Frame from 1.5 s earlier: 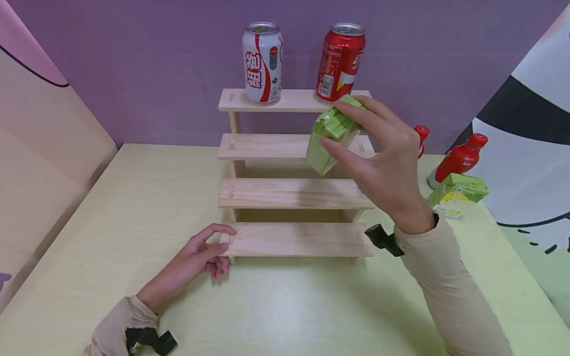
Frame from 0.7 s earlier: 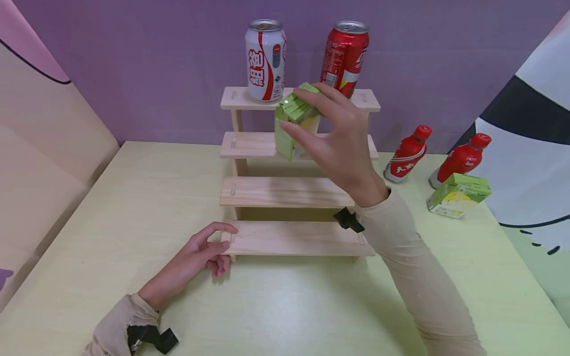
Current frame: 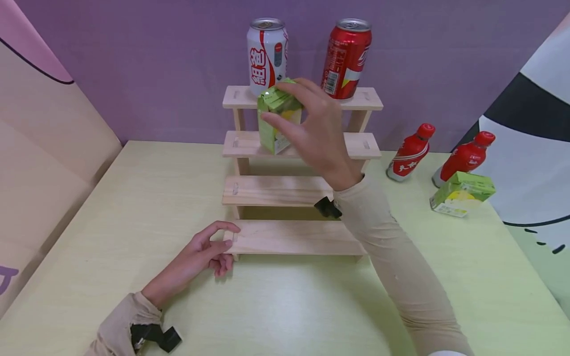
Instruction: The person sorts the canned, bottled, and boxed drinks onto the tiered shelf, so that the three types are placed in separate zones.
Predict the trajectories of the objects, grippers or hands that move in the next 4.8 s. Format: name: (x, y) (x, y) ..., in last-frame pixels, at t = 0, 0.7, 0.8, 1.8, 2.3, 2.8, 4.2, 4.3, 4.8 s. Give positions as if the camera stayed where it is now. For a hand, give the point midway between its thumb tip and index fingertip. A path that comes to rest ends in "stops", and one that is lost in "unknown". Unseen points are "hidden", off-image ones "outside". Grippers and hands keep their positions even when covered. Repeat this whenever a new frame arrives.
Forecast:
right hand: (281, 105) (283, 106) (283, 108) (323, 129) (345, 151) (367, 164) (431, 152) (432, 153) (444, 162)

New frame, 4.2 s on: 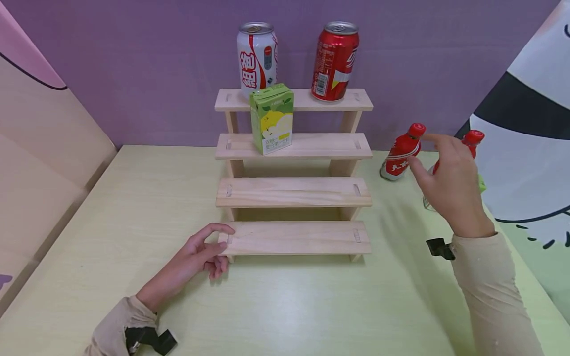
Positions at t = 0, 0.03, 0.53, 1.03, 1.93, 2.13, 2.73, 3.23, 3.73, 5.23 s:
green pear juice carton: (443, 192) (443, 192) (443, 192) (443, 192) (445, 193) (446, 194) (445, 193) (436, 178) (433, 171) (386, 156)
right hand: (421, 151) (422, 151) (435, 161) (445, 164) (454, 176) (453, 180) (449, 183) (440, 170) (437, 158) (389, 144)

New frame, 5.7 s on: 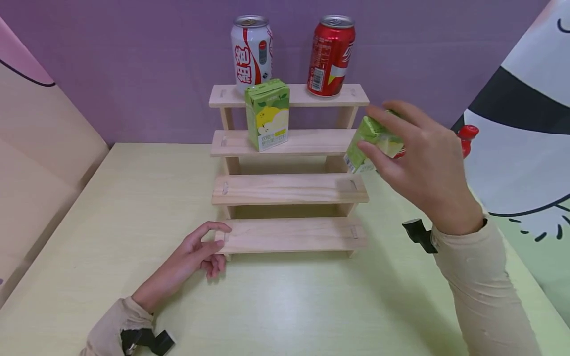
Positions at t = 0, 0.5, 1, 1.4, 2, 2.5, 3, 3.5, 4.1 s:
green pear juice carton: (372, 142) (354, 134) (340, 124) (337, 117) (338, 117) (341, 117) stops
right hand: (372, 131) (353, 121) (340, 108) (335, 100) (340, 104) (353, 108) (363, 116) (384, 124) (397, 128)

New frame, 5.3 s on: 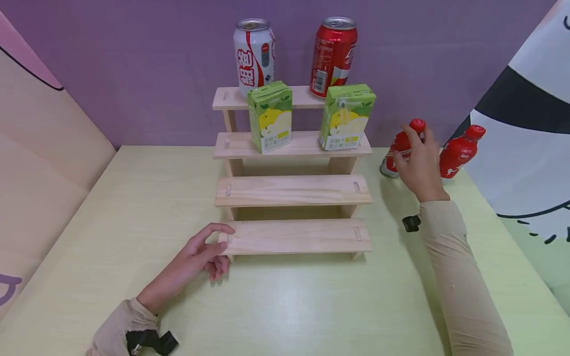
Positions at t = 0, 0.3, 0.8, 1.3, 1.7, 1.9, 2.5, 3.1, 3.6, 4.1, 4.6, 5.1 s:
small red bottle: (400, 149) (400, 149) (401, 152) (402, 151) (399, 142) (399, 139) (405, 130) (412, 130) (398, 134) (332, 137) (287, 135) (261, 156)
right hand: (404, 141) (401, 149) (402, 146) (403, 142) (400, 136) (400, 131) (401, 123) (409, 127) (393, 133) (331, 136) (284, 135) (264, 143)

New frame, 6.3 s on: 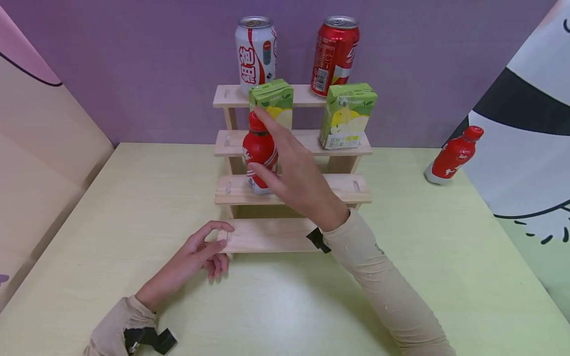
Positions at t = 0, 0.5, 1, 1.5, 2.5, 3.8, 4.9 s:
right hand: (263, 142) (265, 142) (280, 149) (314, 159) (442, 105) (479, 130) (464, 139)

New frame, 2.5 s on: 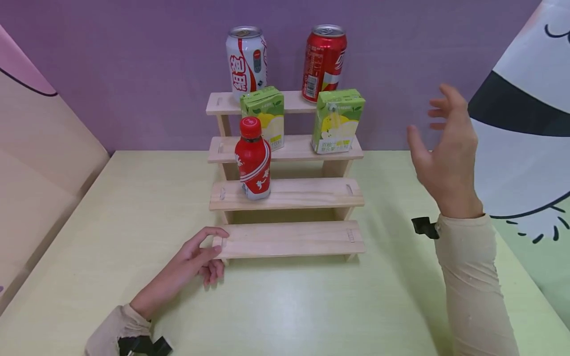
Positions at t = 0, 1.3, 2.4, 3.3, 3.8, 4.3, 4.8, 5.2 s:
small red bottle: (440, 158) (440, 158) (441, 159) (438, 150) (431, 138) (415, 133) (395, 138) (381, 143)
right hand: (427, 109) (467, 132) (453, 141) (450, 132) (445, 120) (430, 116) (413, 121) (399, 128)

